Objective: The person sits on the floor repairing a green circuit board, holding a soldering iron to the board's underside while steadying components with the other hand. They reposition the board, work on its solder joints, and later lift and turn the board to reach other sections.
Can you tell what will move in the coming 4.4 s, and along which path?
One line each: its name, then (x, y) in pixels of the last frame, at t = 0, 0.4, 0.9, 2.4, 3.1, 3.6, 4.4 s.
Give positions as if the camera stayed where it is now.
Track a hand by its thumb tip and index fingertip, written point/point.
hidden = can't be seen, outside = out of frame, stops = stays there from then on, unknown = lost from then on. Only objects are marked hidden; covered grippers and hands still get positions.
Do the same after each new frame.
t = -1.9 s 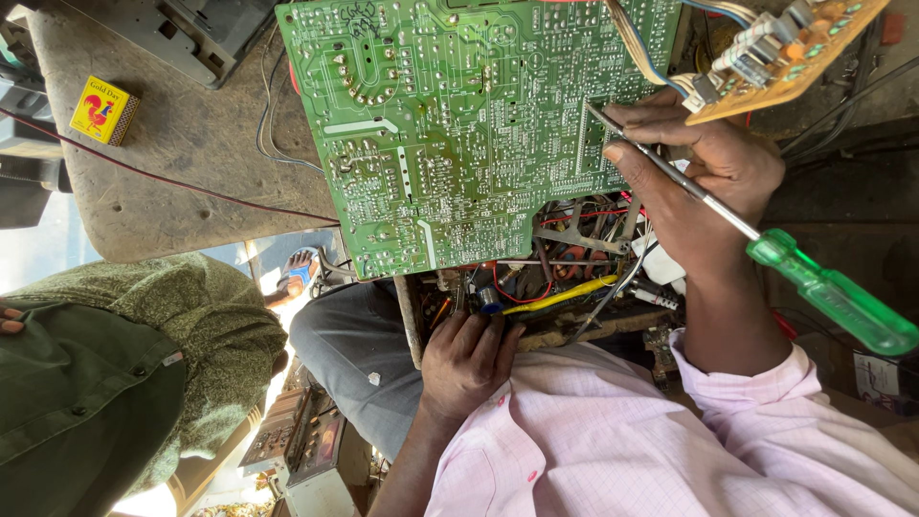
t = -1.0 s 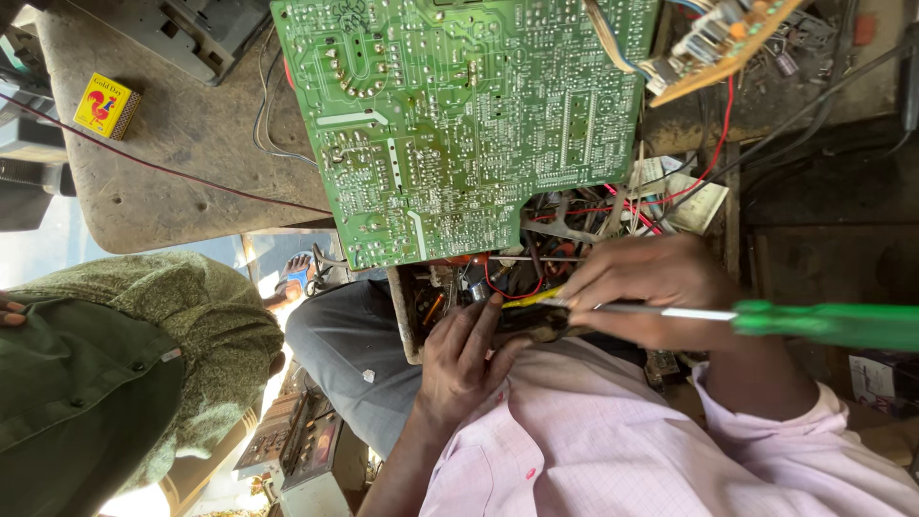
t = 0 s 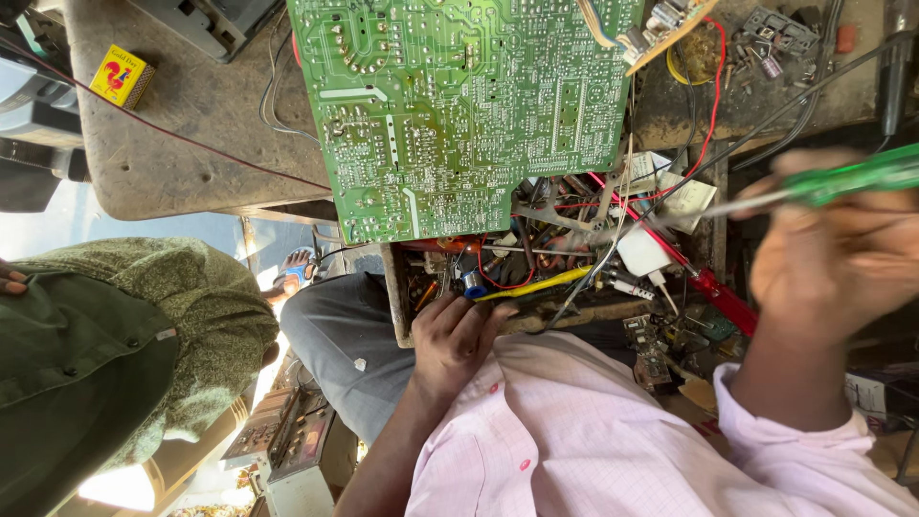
green-handled screwdriver: (793, 192) (826, 109) (819, 100) (814, 99) (811, 97) (819, 100) (812, 101)
right hand: (784, 191)/(823, 171) (852, 128)/(858, 99) (845, 117)/(855, 100) (830, 108)/(849, 91) (833, 101)/(846, 92) (843, 103)/(852, 93) (836, 107)/(853, 94)

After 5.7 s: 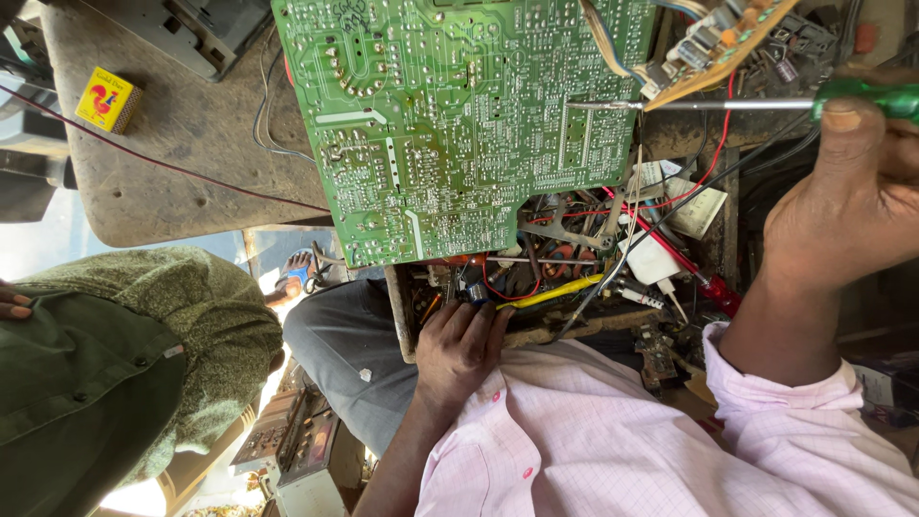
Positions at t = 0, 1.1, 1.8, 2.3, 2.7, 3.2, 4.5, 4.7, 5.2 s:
green-handled screwdriver: (816, 103) (868, 255) (654, 206) (672, 209) stops
left hand: (505, 309)/(492, 307) (499, 298)/(488, 304) (495, 293)/(485, 298) (505, 312)/(495, 306) (509, 316)/(499, 310) (506, 313)/(495, 307) (505, 309)/(493, 304) (504, 309)/(492, 304) (497, 307)/(487, 306)
right hand: (837, 105)/(851, 102) outside (646, 231)/(668, 224) (659, 254)/(690, 238) (660, 261)/(699, 243) (664, 263)/(703, 244) (682, 252)/(701, 238) (710, 241)/(733, 228) (764, 192)/(823, 163)

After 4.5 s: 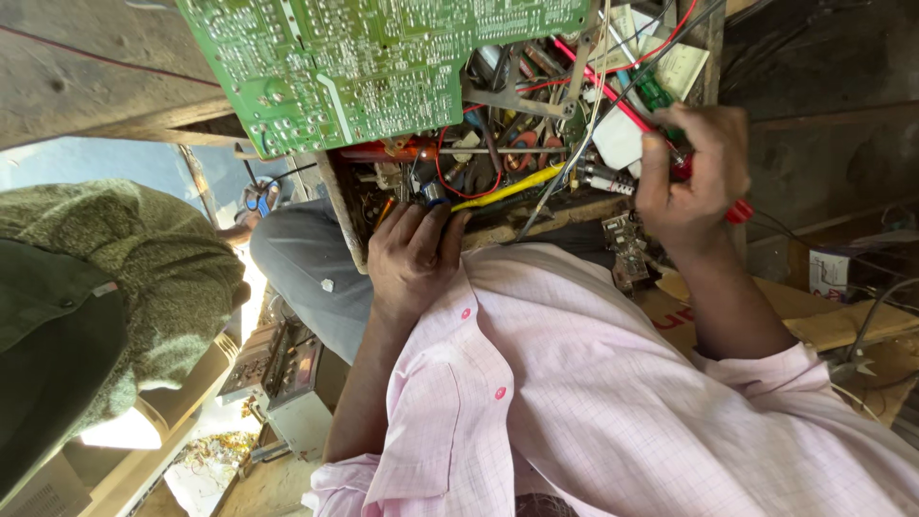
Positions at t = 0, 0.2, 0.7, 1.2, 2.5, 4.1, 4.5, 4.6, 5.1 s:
large green and tan circuit board: (388, 22) (388, 22) (388, 22) (388, 22) (388, 22) hidden outside outside outside
right hand: (649, 128)/(671, 108) (680, 112)/(706, 91) (744, 33)/outside outside (866, 93)/(886, 74) unknown

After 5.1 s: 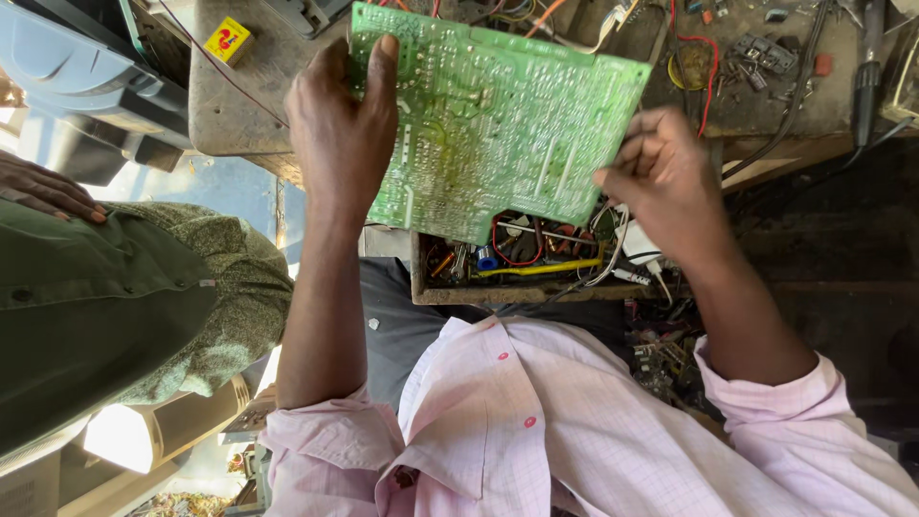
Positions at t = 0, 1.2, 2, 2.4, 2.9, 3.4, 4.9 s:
large green and tan circuit board: (491, 126) (502, 143) (507, 150) (508, 137) stops
left hand: (384, 48)/(371, 98) (403, 208)/(355, 180) (440, 226)/(397, 197) (450, 260)/(396, 231) (443, 272)/(411, 250) stops
right hand: (598, 174)/(620, 136) (628, 148)/(655, 168) (658, 173)/(640, 173) (629, 256)/(640, 253) (584, 268)/(589, 265) (583, 266)/(587, 259) (583, 262)/(584, 255)

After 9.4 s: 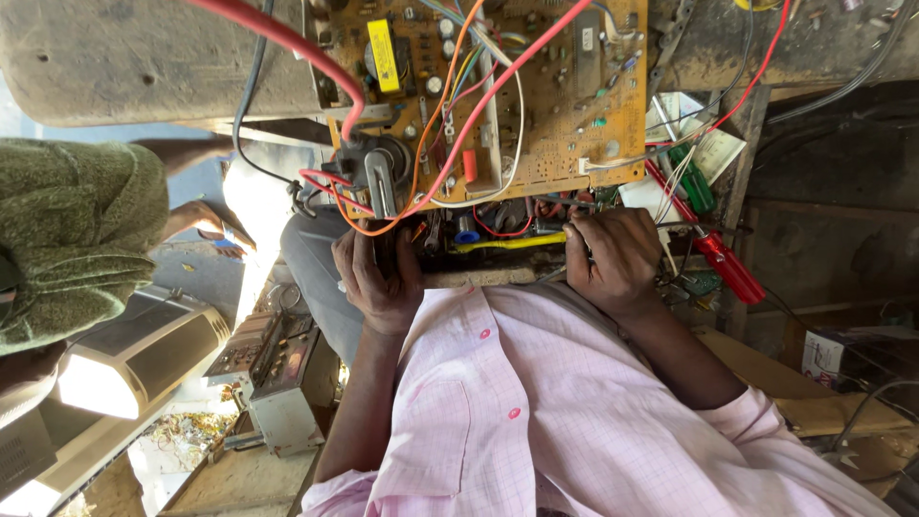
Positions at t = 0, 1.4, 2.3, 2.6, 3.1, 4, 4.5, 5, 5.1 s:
left hand: (399, 233)/(366, 220) (406, 221)/(366, 206) (410, 245)/(358, 224) (398, 243)/(361, 225) (392, 230)/(360, 211) (401, 233)/(366, 214) (408, 258)/(378, 242) (402, 254)/(366, 231) (399, 252)/(367, 230)
right hand: (574, 224)/(577, 215) (576, 217)/(610, 196) (542, 205)/(580, 154) (542, 202)/(577, 153) (543, 194)/(574, 143) (599, 205)/(608, 197) (590, 217)/(602, 197) stops

